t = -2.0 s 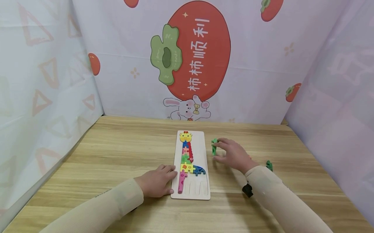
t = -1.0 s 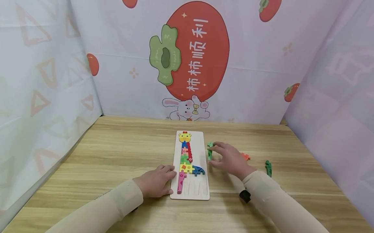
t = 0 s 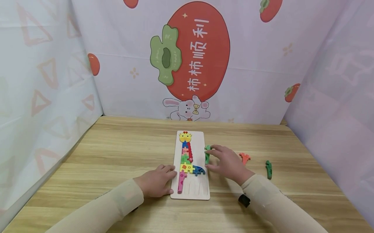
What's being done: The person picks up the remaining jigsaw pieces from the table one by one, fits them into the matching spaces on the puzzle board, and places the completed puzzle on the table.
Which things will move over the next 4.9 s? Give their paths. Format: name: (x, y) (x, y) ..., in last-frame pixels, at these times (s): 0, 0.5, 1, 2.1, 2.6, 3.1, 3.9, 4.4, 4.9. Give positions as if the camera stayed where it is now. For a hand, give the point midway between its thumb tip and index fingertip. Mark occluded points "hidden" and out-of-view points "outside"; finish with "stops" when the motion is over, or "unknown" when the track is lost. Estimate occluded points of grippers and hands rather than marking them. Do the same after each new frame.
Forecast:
light green giraffe leg puzzle piece: (207, 155) (205, 156) (203, 158) (198, 164) (196, 168) (194, 170) (192, 174) (191, 177) (190, 178)
right hand: (206, 161) (204, 162) (202, 165) (196, 172) (194, 175) (191, 177) (189, 182) (188, 183) unknown

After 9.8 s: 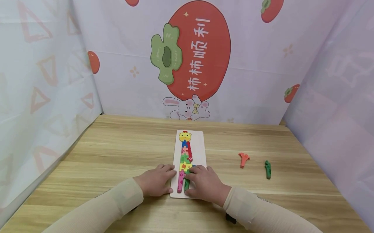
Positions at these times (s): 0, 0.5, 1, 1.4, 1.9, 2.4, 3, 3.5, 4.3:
right hand: (184, 188) (185, 184) (187, 178) (187, 173) (190, 169) (193, 164) (198, 161) (202, 160) (209, 158)

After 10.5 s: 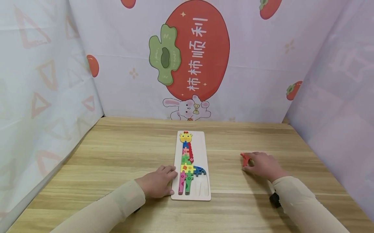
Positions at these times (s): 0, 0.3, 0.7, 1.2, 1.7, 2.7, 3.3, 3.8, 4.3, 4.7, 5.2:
orange giraffe leg puzzle piece: (245, 160) (245, 160) (245, 160) (245, 160) (245, 160) (244, 157) (241, 156) (238, 155) (236, 156) (234, 158) (231, 160)
right hand: (244, 164) (244, 164) (244, 165) (244, 165) (245, 164) (244, 161) (241, 160) (238, 160) (236, 161) (234, 163) (231, 165)

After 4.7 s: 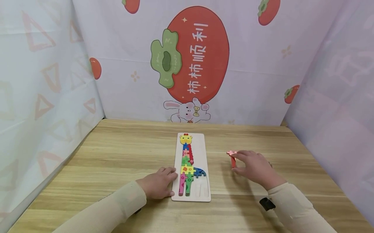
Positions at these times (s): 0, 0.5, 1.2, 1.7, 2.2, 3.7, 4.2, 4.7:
orange giraffe leg puzzle piece: (233, 159) (231, 161) (226, 164) (224, 165) (222, 166) (216, 169) (212, 171) (211, 172)
right hand: (233, 164) (231, 166) (226, 169) (224, 170) (223, 171) (216, 176) (213, 177) (211, 178)

